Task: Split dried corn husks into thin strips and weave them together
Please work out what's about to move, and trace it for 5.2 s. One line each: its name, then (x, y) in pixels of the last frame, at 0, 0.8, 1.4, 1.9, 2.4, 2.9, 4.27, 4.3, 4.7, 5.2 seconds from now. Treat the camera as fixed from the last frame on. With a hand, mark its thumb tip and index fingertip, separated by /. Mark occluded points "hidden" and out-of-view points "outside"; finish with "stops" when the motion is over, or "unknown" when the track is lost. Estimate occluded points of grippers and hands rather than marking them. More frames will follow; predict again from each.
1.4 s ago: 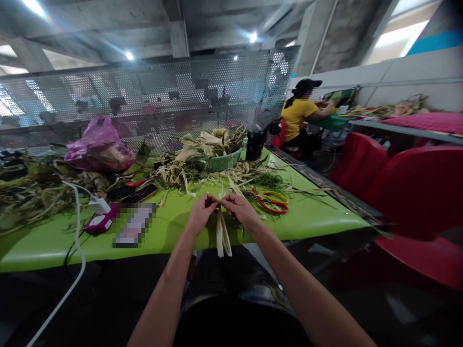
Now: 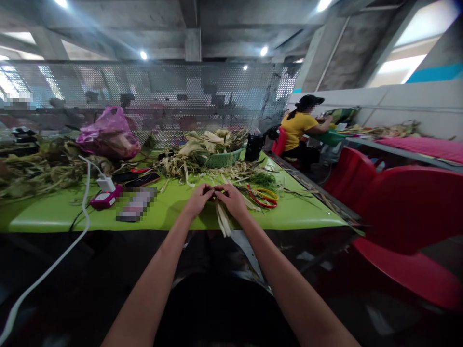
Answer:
bundle of pale corn husk strips: (220, 207) (221, 209) (217, 206) (218, 208) (217, 207) (211, 201) (213, 209) (213, 210) (217, 217) (210, 203)
left hand: (216, 191)/(213, 191) (218, 196)/(213, 189) (215, 193)/(216, 193) (218, 196)/(215, 194) (216, 190)/(213, 190) (206, 185)/(202, 187) (212, 187)/(210, 186) (211, 187)/(209, 186) (221, 202)/(218, 203) (214, 190)/(210, 192)

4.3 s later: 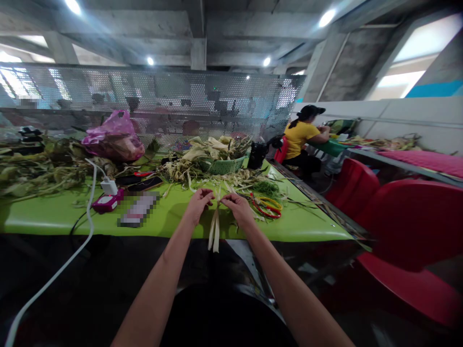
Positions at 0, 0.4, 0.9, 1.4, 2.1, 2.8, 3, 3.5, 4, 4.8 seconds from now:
left hand: (215, 193)/(212, 193) (225, 210)/(221, 210) (218, 197)/(213, 199) (218, 196)/(215, 198) (220, 201)/(217, 201) (220, 200)/(219, 199) (222, 204)/(222, 202) (220, 201)/(221, 201) (215, 197)/(214, 199) (215, 198)/(214, 198)
right hand: (223, 200)/(222, 202) (227, 196)/(225, 197) (224, 198)/(224, 198) (218, 204)/(219, 202) (222, 203)/(223, 204) (222, 202)/(223, 203) (224, 201)/(224, 203) (225, 199)/(226, 201) (253, 193)/(251, 189) (255, 199)/(254, 195)

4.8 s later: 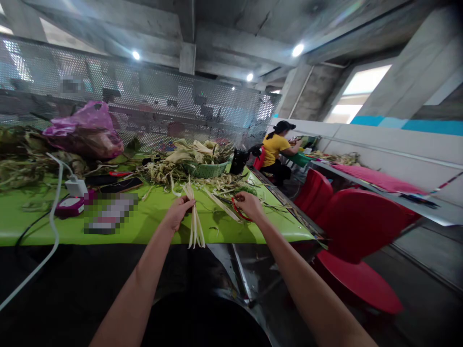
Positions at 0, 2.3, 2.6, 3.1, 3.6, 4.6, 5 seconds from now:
bundle of pale corn husk strips: (194, 214) (192, 211) (191, 207) (190, 206) (191, 206) (190, 205) (195, 199)
red-handled scissors: (238, 207) (242, 204) (226, 213) (216, 219) (210, 218) (234, 205) (232, 208)
left hand: (198, 201)/(197, 201) (194, 198)/(193, 199) (190, 195)/(189, 197) stops
right hand: (236, 202)/(235, 198) (242, 205)/(239, 192) (228, 218)/(223, 202) (215, 222)/(213, 213) (209, 219)/(208, 213) (236, 205)/(236, 198) (215, 203)/(211, 201)

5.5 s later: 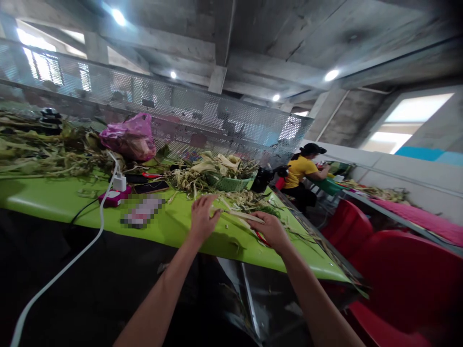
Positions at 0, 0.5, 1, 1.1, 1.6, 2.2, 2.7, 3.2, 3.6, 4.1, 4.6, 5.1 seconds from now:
bundle of pale corn husk strips: (233, 212) (231, 204) (213, 198) (213, 197) (220, 198) (220, 199) (217, 204) (218, 201) stops
left hand: (219, 210)/(217, 198) (223, 213)/(225, 220) (211, 202)/(213, 207) (211, 203)/(213, 206) (215, 205)/(216, 208) (217, 205)/(217, 209) (215, 204)/(214, 207) (220, 207)/(218, 210) (220, 208)/(217, 212) (219, 213)/(216, 213) (220, 207)/(217, 211) (217, 206)/(217, 210)
right hand: (248, 221)/(248, 222) (248, 209)/(248, 208) (226, 223)/(225, 226) (224, 228)/(221, 229) (244, 198)/(240, 193) (222, 200)/(223, 202) (219, 208)/(219, 205) (226, 196)/(229, 194) (220, 200)/(222, 200) (210, 213)/(206, 212) (221, 203)/(221, 204) (220, 205)/(219, 205)

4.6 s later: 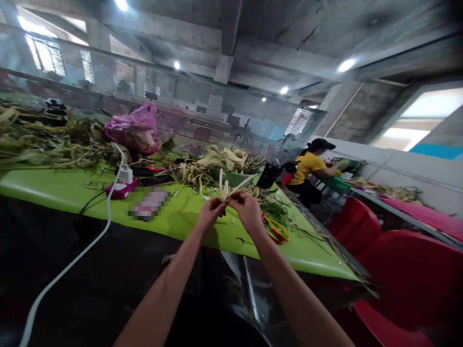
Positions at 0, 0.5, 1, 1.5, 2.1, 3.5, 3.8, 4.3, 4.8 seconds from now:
bundle of pale corn husk strips: (226, 193) (227, 195) (225, 195) (221, 195) (224, 205) (216, 202) (219, 201) (217, 200) (224, 205)
left hand: (228, 202)/(225, 206) (225, 201)/(225, 206) (225, 202)/(224, 205) (222, 199)/(224, 202) (222, 200)/(224, 204) (217, 196)/(220, 201) (221, 198)/(222, 205) (218, 197)/(219, 203) (225, 210)/(224, 211)
right hand: (230, 198)/(229, 199) (228, 200)/(227, 201) (223, 204)/(220, 204) (229, 200)/(222, 196) (228, 204)/(221, 201) (223, 216)/(220, 213) (231, 206)/(227, 198) (230, 210)/(225, 203) (219, 208)/(217, 207)

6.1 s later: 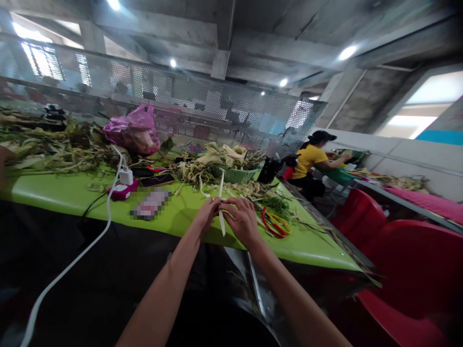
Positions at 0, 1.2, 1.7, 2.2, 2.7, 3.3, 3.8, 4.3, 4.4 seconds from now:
bundle of pale corn husk strips: (220, 201) (225, 195) (226, 199) (224, 199) (222, 206) (224, 206) stops
left hand: (223, 198)/(224, 202) (221, 200)/(219, 206) (227, 205)/(228, 205) (224, 200)/(225, 205) (226, 203)/(226, 208) (230, 204)/(229, 210) (234, 207)/(231, 210) stops
right hand: (225, 212)/(218, 207) (233, 199)/(231, 199) (229, 200)/(228, 199) (227, 203)/(228, 202) (245, 193)/(240, 192) (231, 204)/(230, 205) (233, 204)/(232, 206) stops

